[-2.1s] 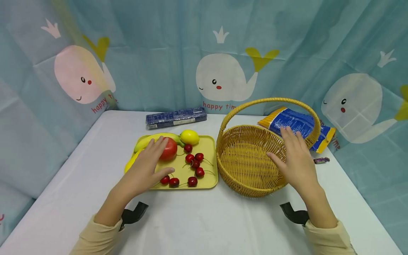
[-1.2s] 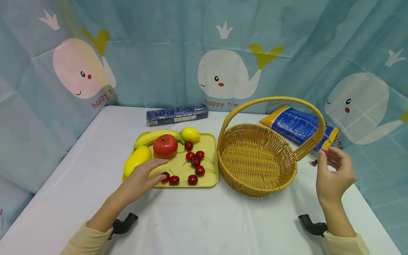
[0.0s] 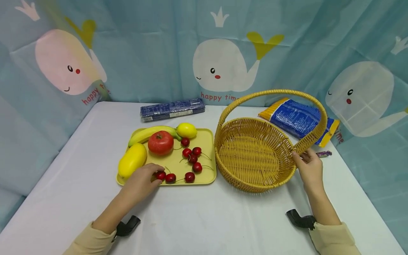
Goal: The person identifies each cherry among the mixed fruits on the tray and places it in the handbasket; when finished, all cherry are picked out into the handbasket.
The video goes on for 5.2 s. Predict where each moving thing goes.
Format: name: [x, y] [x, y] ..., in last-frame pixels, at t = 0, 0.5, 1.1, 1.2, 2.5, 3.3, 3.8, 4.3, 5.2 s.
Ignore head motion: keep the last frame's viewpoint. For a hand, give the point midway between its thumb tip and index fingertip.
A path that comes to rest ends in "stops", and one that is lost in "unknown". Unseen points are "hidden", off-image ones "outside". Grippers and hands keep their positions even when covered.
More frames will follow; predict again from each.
red cherry: [161, 176] [161, 172] [170, 163] [173, 162] [249, 142] [250, 145] [247, 152] [247, 156] [246, 158]
left hand: [157, 178] [158, 174] [167, 165] [170, 164] [246, 142] [249, 146] [245, 151] [246, 152] [248, 147]

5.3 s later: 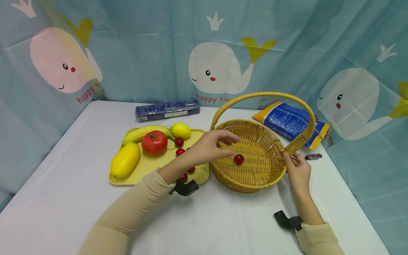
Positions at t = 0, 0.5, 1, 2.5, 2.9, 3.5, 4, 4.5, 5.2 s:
red cherry: [163, 177] [163, 177] [163, 177] [163, 175] [165, 169] [182, 161] [207, 158] [230, 158] [248, 161]
left hand: [233, 148] [186, 156] [161, 171] [160, 177] [162, 171] [180, 164] [204, 159] [228, 160] [246, 163]

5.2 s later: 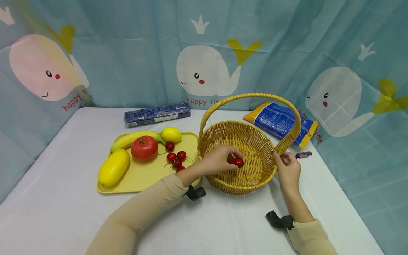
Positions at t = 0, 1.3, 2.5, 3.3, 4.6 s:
red cherry: [238, 162] [241, 170] [239, 174] stops
left hand: [237, 165] [239, 173] [240, 170] [202, 162] [169, 183]

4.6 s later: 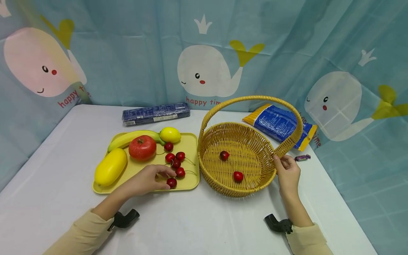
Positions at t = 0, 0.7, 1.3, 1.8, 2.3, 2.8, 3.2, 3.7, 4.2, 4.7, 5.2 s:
dark red cherry: [171, 183] [170, 182] [172, 176] [185, 170] [210, 168] [232, 159] [234, 158] [232, 164] [231, 168] [230, 171] [229, 171]
left hand: [168, 184] [168, 186] [170, 180] [183, 174] [208, 172] [231, 161] [233, 160] [230, 167] [228, 171] [227, 174] [230, 167]

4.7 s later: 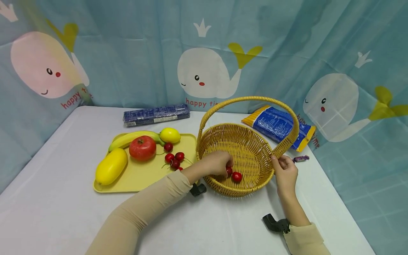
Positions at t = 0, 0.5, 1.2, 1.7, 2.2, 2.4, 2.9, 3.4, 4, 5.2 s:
red cherry: [179, 173] [179, 173] [179, 173] [179, 173] [179, 173] [179, 173] [180, 174] [179, 174] [182, 163] [243, 143]
left hand: [225, 174] [228, 167] [184, 161] [175, 170] [176, 174] [176, 174] [178, 176] [178, 176] [182, 165] [243, 143]

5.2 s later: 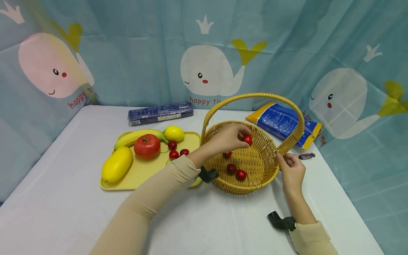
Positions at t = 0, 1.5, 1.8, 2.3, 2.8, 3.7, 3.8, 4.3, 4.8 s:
red cherry: [247, 140] [245, 150] [245, 151] stops
left hand: [247, 141] [242, 153] [242, 153] [252, 149] [250, 150] [185, 158] [179, 159] [175, 161] [177, 162]

